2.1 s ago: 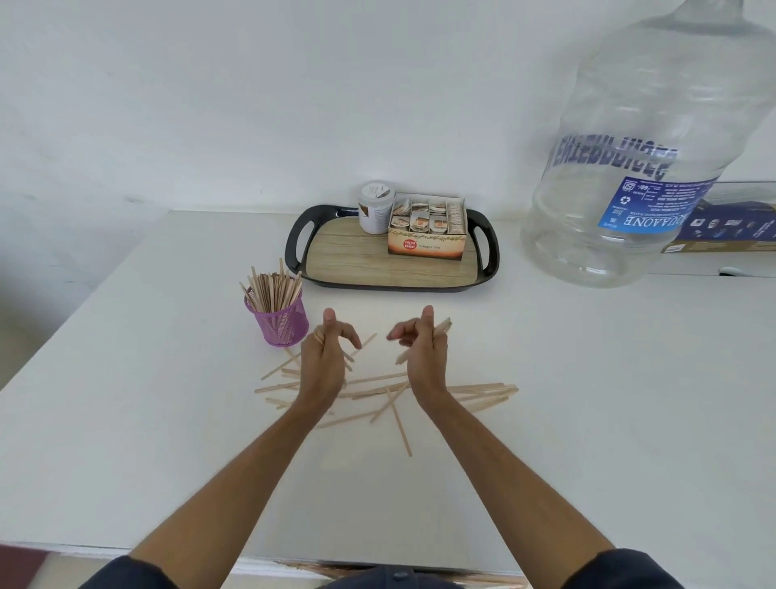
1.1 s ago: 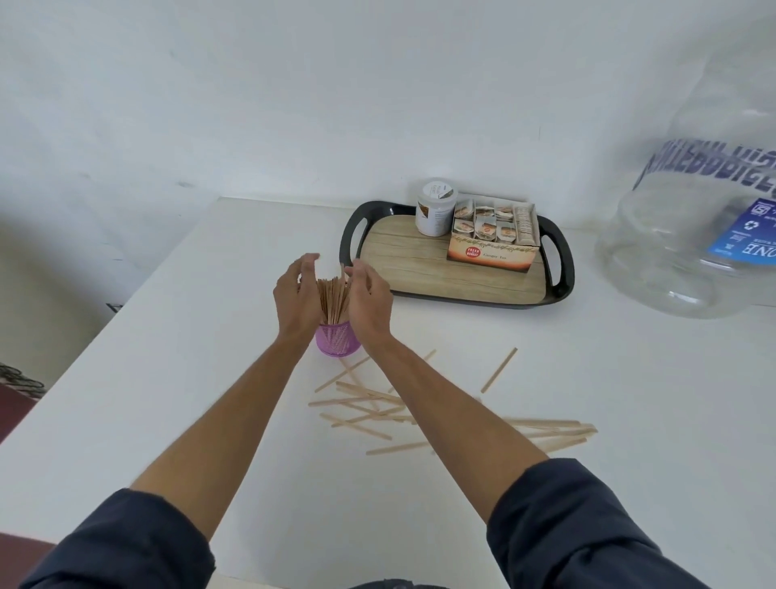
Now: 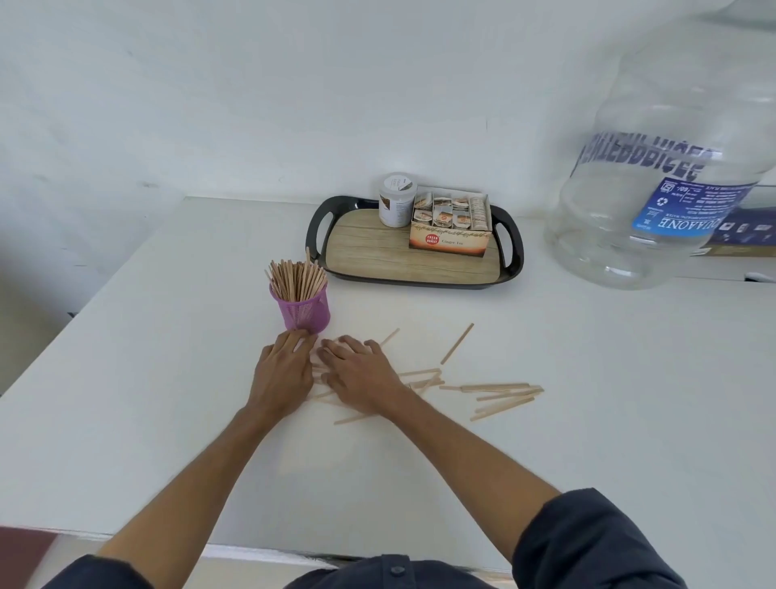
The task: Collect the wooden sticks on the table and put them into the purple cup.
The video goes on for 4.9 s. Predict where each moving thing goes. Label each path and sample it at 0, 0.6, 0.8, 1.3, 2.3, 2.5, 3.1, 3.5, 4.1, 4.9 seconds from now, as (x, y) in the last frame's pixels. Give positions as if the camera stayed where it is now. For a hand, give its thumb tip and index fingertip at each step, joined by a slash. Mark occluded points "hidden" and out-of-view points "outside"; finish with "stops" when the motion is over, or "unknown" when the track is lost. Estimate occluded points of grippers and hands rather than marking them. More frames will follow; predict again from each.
bunch of wooden sticks: hidden hidden hidden (486, 397) (446, 387) (447, 391) (454, 390) (449, 390) (444, 392) (450, 394)
left hand: (302, 362)/(310, 342) (359, 398)/(341, 361) (358, 407)/(350, 371) (354, 393)/(363, 384) (387, 388)/(389, 382) (385, 388)/(385, 384) (369, 395)/(366, 354) (361, 390)/(364, 387) (382, 393)/(387, 371) (366, 379)/(374, 382)
right hand: (327, 372)/(323, 349) (404, 366)/(403, 341) (453, 377)/(447, 341) (488, 399)/(479, 391) (431, 394)/(437, 376) (441, 375)/(448, 376) (473, 374)/(457, 347) (462, 390)/(459, 381) (437, 392)/(439, 383) (462, 396)/(449, 391)

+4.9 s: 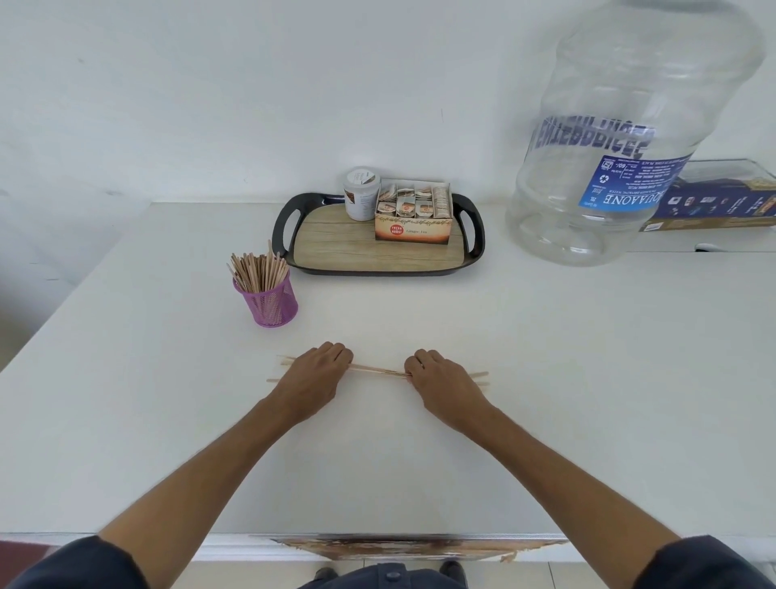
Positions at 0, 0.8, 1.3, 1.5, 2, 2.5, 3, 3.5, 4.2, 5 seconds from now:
bunch of wooden sticks: (337, 364) (333, 298) (346, 312) (349, 314) (354, 313) (352, 333) (353, 334) (359, 347) (354, 352) (298, 318)
bunch of wooden sticks: (415, 375) (443, 317) (432, 319) (430, 325) (443, 309) (437, 321) (438, 333) (430, 342) (424, 353) (383, 306)
left hand: (332, 366)/(341, 369) (324, 306)/(336, 309) (359, 300)/(350, 314) (372, 303)/(350, 327) (369, 300)/(354, 337) (375, 327)/(347, 359) (374, 322)/(350, 357) (377, 335)/(361, 372) (372, 340)/(348, 376) (285, 284)/(323, 292)
right hand: (426, 376)/(414, 373) (446, 323)/(432, 322) (424, 308)/(432, 317) (423, 316)/(437, 323) (428, 295)/(430, 337) (413, 313)/(429, 349) (420, 303)/(427, 349) (421, 314)/(427, 360) (404, 335)/(427, 368) (393, 269)/(370, 301)

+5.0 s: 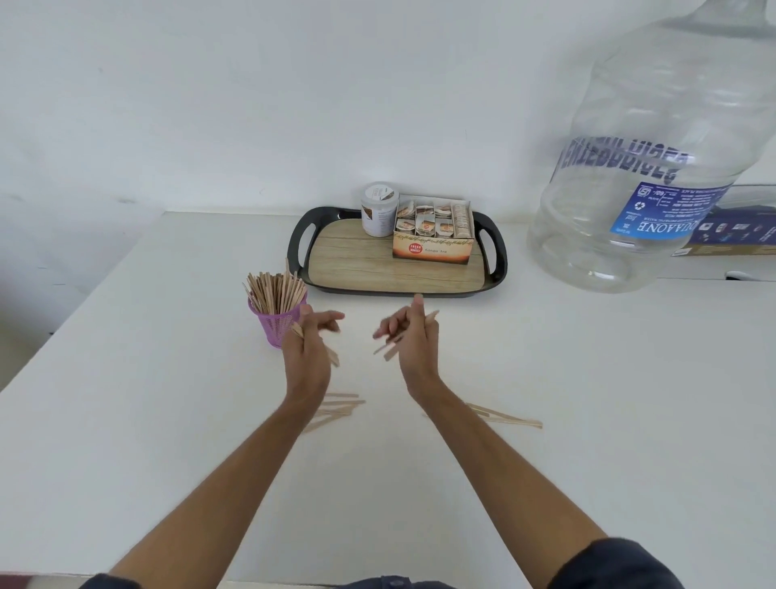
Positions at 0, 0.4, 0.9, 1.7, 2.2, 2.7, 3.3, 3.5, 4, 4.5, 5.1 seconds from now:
bunch of wooden sticks: (316, 345) (263, 290) (269, 292) hidden hidden hidden hidden hidden hidden hidden hidden
bunch of wooden sticks: (406, 335) (335, 275) (287, 290) hidden hidden hidden hidden hidden hidden hidden hidden
bunch of wooden sticks: (327, 410) (327, 410) (327, 410) (327, 410) (324, 409) (346, 415) (356, 419) (358, 421) (363, 420) (358, 409) (368, 400)
bunch of wooden sticks: (497, 415) (497, 415) (497, 415) (497, 415) (497, 415) (491, 418) (459, 420) (457, 417) (460, 420) (456, 395) (500, 429)
left hand: (304, 309)/(342, 318) (231, 247)/(260, 244) (258, 264)/(254, 253) (298, 335)/(295, 320) (331, 422)/(328, 387) (341, 413)/(346, 411) (355, 418)/(359, 406) (352, 421)/(355, 420) (339, 431)/(353, 427) (331, 421)/(349, 413) (357, 397)/(364, 395)
right hand: (418, 297)/(394, 331) (343, 235)/(305, 254) (289, 259)/(282, 258) (397, 330)/(407, 325) (456, 359)/(454, 363) (491, 414)/(497, 398) (456, 416)/(454, 404) (459, 401)/(458, 402) (459, 403)/(456, 399) (457, 395)/(449, 389) (501, 421)/(491, 420)

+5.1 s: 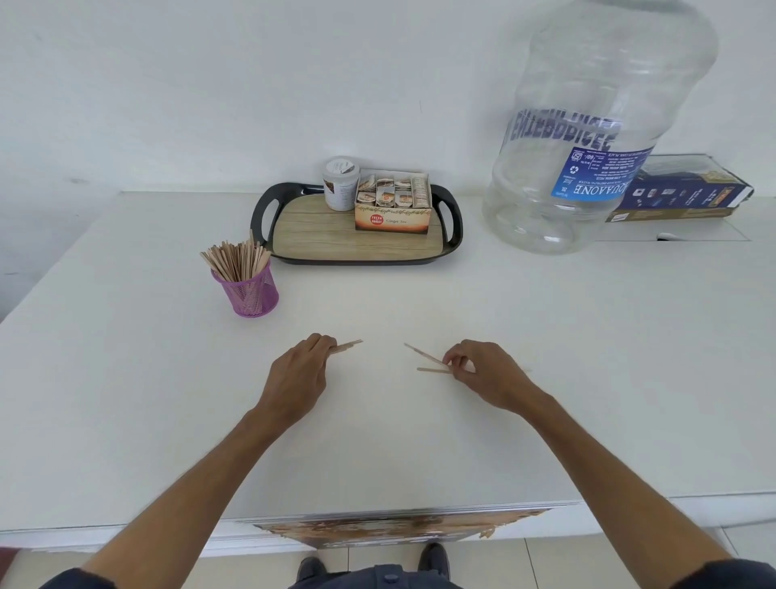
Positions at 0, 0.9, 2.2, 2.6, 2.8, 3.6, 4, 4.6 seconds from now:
bunch of wooden sticks: (330, 351) (328, 351) (328, 346) (327, 341) (320, 335) (335, 328) (335, 342) (340, 351)
bunch of wooden sticks: (445, 363) (481, 368) (438, 373) (433, 366) (428, 356) (430, 331) (422, 342) (420, 348)
left hand: (321, 353)/(328, 351) (321, 350)/(327, 350) (323, 345)/(329, 348) (316, 344)/(326, 343) (316, 339)/(325, 337) (339, 324)/(338, 328) (355, 330)/(333, 365) (360, 338)/(345, 383)
right hand: (455, 367)/(446, 368) (499, 365)/(492, 366) (442, 368)/(443, 367) (438, 373)/(439, 369) (425, 353)/(424, 349) (421, 310)/(430, 323) (409, 329)/(431, 355) (406, 336)/(425, 366)

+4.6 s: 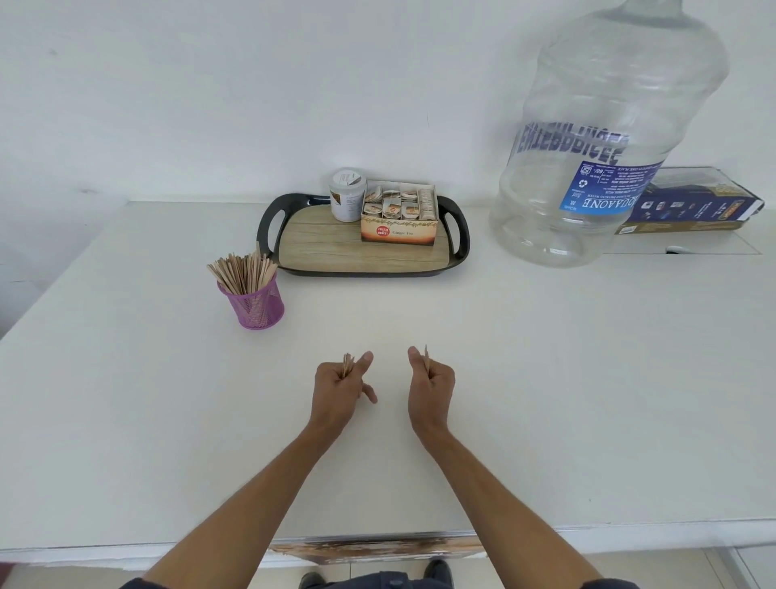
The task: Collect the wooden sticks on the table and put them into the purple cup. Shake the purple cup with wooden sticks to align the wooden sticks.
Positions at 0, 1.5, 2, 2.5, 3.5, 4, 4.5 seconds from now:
purple mesh cup: (255, 302) (255, 302) (255, 302) (255, 302) (255, 302) (280, 301) (361, 266)
bunch of wooden sticks: (347, 367) (351, 368) (348, 365) (284, 320) (235, 272) hidden hidden
bunch of wooden sticks: (427, 363) (424, 363) (417, 363) (370, 313) (262, 267) hidden hidden
left hand: (366, 353)/(351, 399) (378, 349)/(342, 379) (366, 347)/(346, 386) (280, 289)/(318, 315) (226, 238)/(205, 231) (234, 265)/(268, 273) (297, 335)/(284, 309)
right hand: (413, 351)/(433, 383) (406, 346)/(426, 385) (405, 343)/(418, 383) (376, 279)/(360, 312) (261, 227)/(267, 233) (254, 311)/(284, 279) (339, 275)/(374, 245)

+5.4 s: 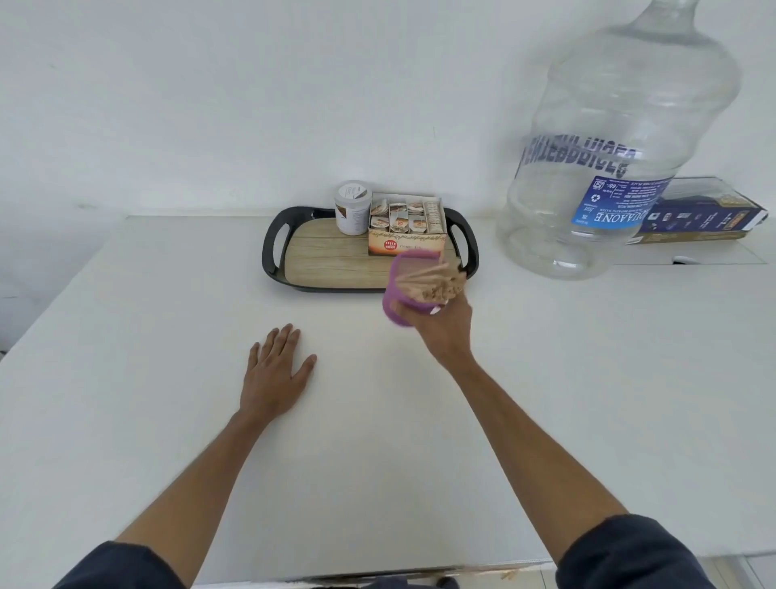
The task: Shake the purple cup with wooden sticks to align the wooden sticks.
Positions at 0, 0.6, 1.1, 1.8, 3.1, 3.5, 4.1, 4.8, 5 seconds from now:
purple mesh cup: (415, 291) (404, 319) (397, 322) (425, 295) (401, 301) (404, 298) (415, 288) (392, 323) (391, 322)
right hand: (393, 306)/(428, 275) (383, 337)/(419, 300) (372, 336)/(410, 305) (402, 307)/(442, 281) (376, 307)/(436, 276) (383, 305)/(428, 271) (387, 305)/(435, 271) (365, 332)/(416, 285) (367, 333)/(403, 293)

